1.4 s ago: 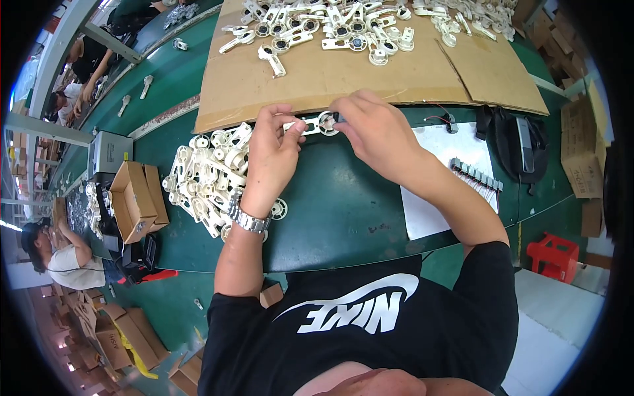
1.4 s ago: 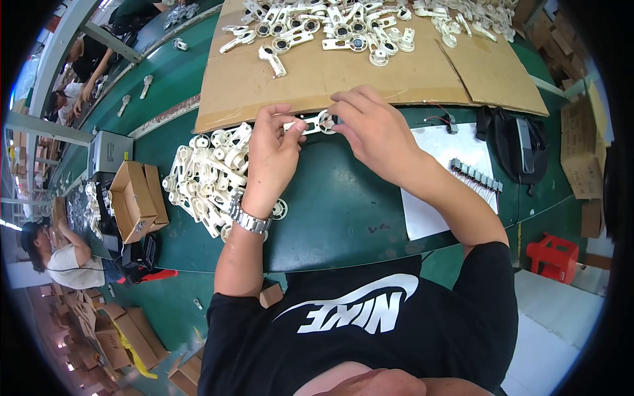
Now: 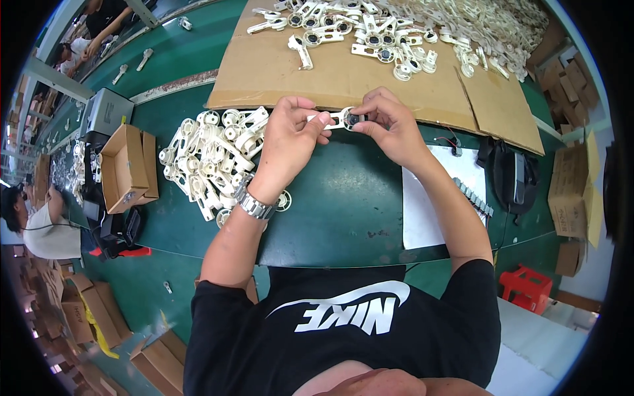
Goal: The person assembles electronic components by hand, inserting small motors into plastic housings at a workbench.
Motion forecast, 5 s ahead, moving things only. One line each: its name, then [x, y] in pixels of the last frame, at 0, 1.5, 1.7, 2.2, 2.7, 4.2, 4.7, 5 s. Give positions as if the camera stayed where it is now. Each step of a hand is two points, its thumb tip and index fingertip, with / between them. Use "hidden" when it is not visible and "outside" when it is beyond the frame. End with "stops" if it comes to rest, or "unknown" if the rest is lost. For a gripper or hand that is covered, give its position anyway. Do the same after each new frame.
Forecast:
white plastic housing: [337, 120] [362, 71] [345, 43] [373, 52] stops
small wired motor: [352, 119] [379, 71] [360, 46] [385, 55] stops
white plastic housing: hidden hidden hidden [251, 115] [312, 109] [317, 109] [318, 111] [320, 114]
small wired motor: [454, 141] [454, 141] [454, 141] [454, 141] [458, 150] hidden [345, 128] [335, 129]
left hand: [324, 113]/[311, 106] [252, 112]/[246, 106] [250, 137]/[243, 128] [238, 127]/[231, 116] [315, 104]/[328, 103] [313, 115]/[315, 107] [312, 117]/[308, 103] [320, 123]/[311, 100]
right hand: [355, 128]/[355, 116] [373, 73]/[372, 68] [363, 40]/[359, 47] [447, 119]/[442, 108] [458, 158]/[457, 146] [346, 144]/[352, 146] [346, 131]/[349, 128] [339, 134]/[338, 120]

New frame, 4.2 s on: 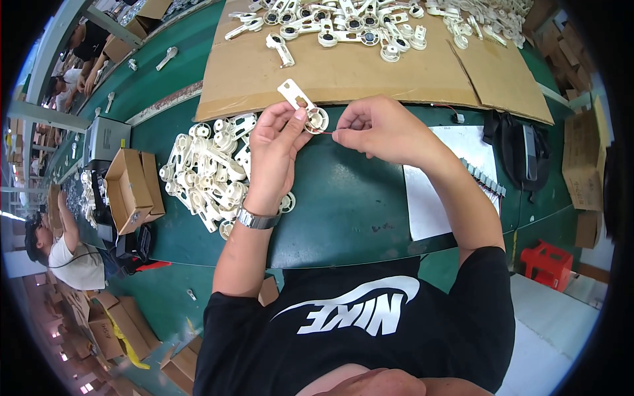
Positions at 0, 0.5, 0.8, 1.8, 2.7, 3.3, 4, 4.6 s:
small wired motor: hidden [335, 121] [325, 123] [332, 121] [338, 114] [328, 116] [316, 113] [332, 120]
left hand: [298, 113]/[300, 104] [298, 114]/[293, 100] [307, 120]/[296, 97] [315, 121]/[298, 100] [321, 124]/[294, 90] [313, 119]/[309, 110] [299, 114]/[293, 103] [315, 124]/[310, 112]
right hand: [336, 138]/[344, 139] [335, 125]/[339, 121] [329, 128]/[327, 113] [338, 132]/[338, 114] [338, 125]/[342, 107] [333, 126]/[334, 115] [318, 120]/[324, 107] [328, 125]/[315, 110]

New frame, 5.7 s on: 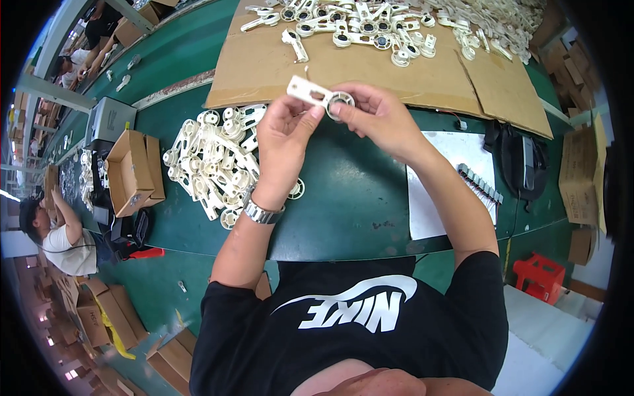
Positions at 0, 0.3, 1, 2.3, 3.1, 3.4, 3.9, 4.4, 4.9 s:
white plastic housing: [321, 97] [330, 36] hidden hidden hidden hidden hidden hidden hidden
small wired motor: [340, 104] [347, 43] hidden hidden hidden hidden hidden hidden hidden
white plastic housing: hidden hidden [299, 107] [349, 114] [353, 122] [350, 119] [342, 114] stops
small wired motor: hidden hidden hidden hidden hidden [371, 118] [359, 110] stops
left hand: [318, 108]/[306, 90] [289, 173]/[294, 151] [295, 123]/[298, 92] [343, 126]/[342, 109] [341, 131]/[345, 113] [341, 128]/[343, 110] [335, 124]/[336, 106] [333, 124]/[334, 107] [332, 122]/[331, 103]
right hand: [335, 106]/[327, 97] [337, 42]/[343, 51] [456, 124]/[449, 114] [419, 115]/[421, 121] [382, 121]/[381, 116] [370, 126]/[364, 106] [367, 122]/[360, 105] [368, 122]/[357, 108] [360, 119]/[354, 101]

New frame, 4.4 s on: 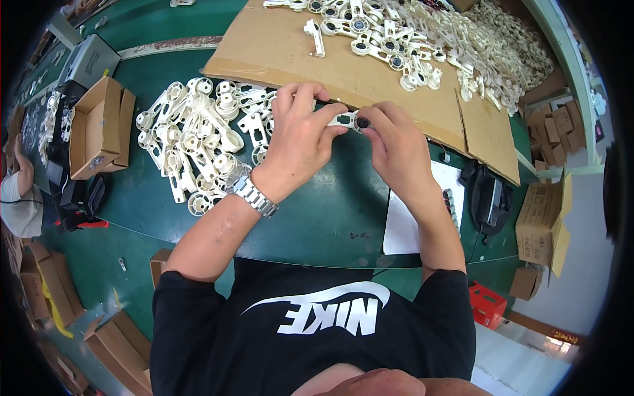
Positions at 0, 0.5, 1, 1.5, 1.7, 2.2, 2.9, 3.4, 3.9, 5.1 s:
white plastic housing: [350, 120] [349, 117] [354, 125] [355, 121] [353, 115] [351, 46] [347, 50] stops
small wired motor: [363, 122] [364, 120] [367, 126] [366, 121] [365, 116] [366, 53] [356, 57] stops
white plastic housing: hidden hidden hidden hidden hidden hidden [320, 122] [318, 106] [331, 122] [327, 108]
small wired motor: [446, 157] [446, 157] [446, 157] [446, 157] [446, 157] [448, 159] [450, 160] [384, 136] [364, 128] [374, 117]
left hand: [334, 128]/[341, 111] [335, 125]/[341, 107] [339, 132]/[350, 114] [338, 129]/[351, 111] [336, 124]/[345, 101] [285, 134]/[245, 134] [325, 113]/[317, 118] [317, 93]/[301, 77] [323, 115]/[331, 97] [315, 92]/[314, 102]
right hand: [369, 134]/[364, 119] [361, 129]/[360, 110] [362, 125]/[352, 115] [361, 119]/[352, 114] [361, 113]/[354, 106] [365, 57]/[366, 56] [444, 165]/[447, 154] [372, 148]/[376, 123] [351, 134]/[350, 121] [364, 124]/[362, 120]

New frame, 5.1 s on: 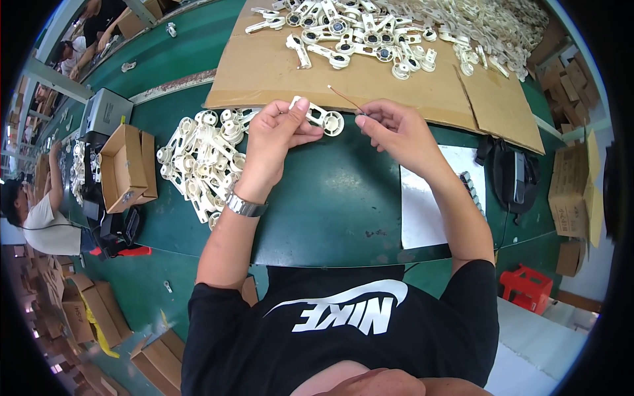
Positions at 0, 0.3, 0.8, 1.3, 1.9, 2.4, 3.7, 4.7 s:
white plastic housing: [319, 116] [316, 111] [318, 115] [329, 123] [329, 120] [333, 120] [328, 115] [343, 124]
small wired motor: [361, 115] [359, 138] [358, 145] [343, 133] [344, 124] [347, 122] [341, 122] [354, 130]
left hand: [302, 103]/[306, 112] [292, 96]/[301, 111] [300, 99]/[306, 112] [318, 109]/[319, 121] [319, 112]/[321, 120] [326, 116]/[325, 125] [317, 112]/[320, 116] [330, 120]/[330, 125]
right hand: [357, 123]/[358, 119] [355, 145]/[356, 139] [355, 154]/[355, 144] [347, 130]/[348, 123] [353, 136]/[354, 119] [355, 135]/[357, 119] [354, 129]/[352, 109] [354, 136]/[345, 119]

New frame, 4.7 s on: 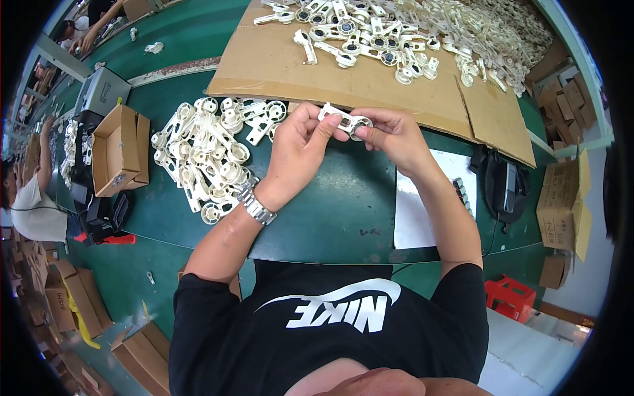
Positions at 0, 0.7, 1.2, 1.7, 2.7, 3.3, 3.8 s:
white plastic housing: [346, 122] [342, 115] [348, 98] [324, 43] hidden hidden hidden
small wired motor: [361, 128] [357, 122] [366, 107] [344, 52] hidden hidden hidden
small wired motor: hidden hidden hidden hidden hidden [456, 170] [451, 125]
left hand: [335, 116]/[334, 122] [329, 108]/[330, 113] [297, 103]/[288, 107] [257, 129]/[248, 116] [340, 122]/[336, 124] [333, 111]/[344, 123] [335, 118]/[341, 118]
right hand: [355, 134]/[347, 117] [351, 128]/[348, 114] [361, 104]/[355, 104] [345, 45]/[341, 46] [466, 185]/[460, 176] [457, 174]/[460, 165] [445, 129]/[448, 116]

